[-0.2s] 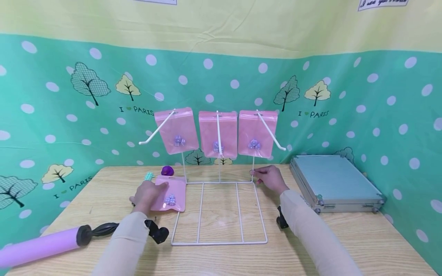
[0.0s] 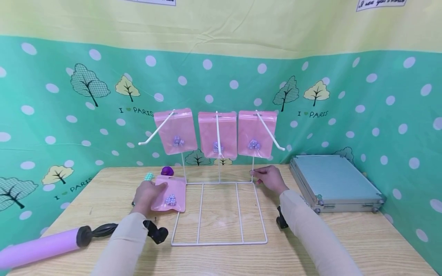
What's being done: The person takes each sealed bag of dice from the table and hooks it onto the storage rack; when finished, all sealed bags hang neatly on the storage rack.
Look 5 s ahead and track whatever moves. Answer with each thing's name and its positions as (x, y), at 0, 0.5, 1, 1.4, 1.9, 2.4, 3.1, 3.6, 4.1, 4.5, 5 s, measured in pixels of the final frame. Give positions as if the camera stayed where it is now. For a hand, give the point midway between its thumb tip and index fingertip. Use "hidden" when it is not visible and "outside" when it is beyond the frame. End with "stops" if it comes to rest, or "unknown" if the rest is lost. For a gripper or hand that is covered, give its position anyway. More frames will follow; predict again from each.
pink sealed bag of dice: (170, 194) (173, 194) (170, 194) (173, 191) (174, 182) (150, 175) (144, 173) (152, 170) (160, 159) (165, 151) (171, 142)
left hand: (156, 189) (158, 184) (157, 181) (162, 175) (163, 170) (130, 159) (124, 155) (133, 153) (143, 147) (149, 140) (155, 133)

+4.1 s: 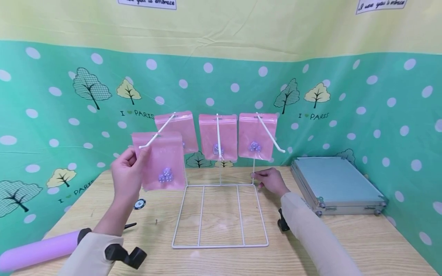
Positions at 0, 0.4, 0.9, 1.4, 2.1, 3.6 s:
pink sealed bag of dice: (161, 162) (166, 153) (172, 145) (177, 141) (179, 138) (174, 136)
left hand: (145, 150) (150, 142) (156, 135) (160, 132) (162, 131) (153, 152)
right hand: (251, 176) (251, 176) (251, 176) (251, 176) (250, 176) (266, 175)

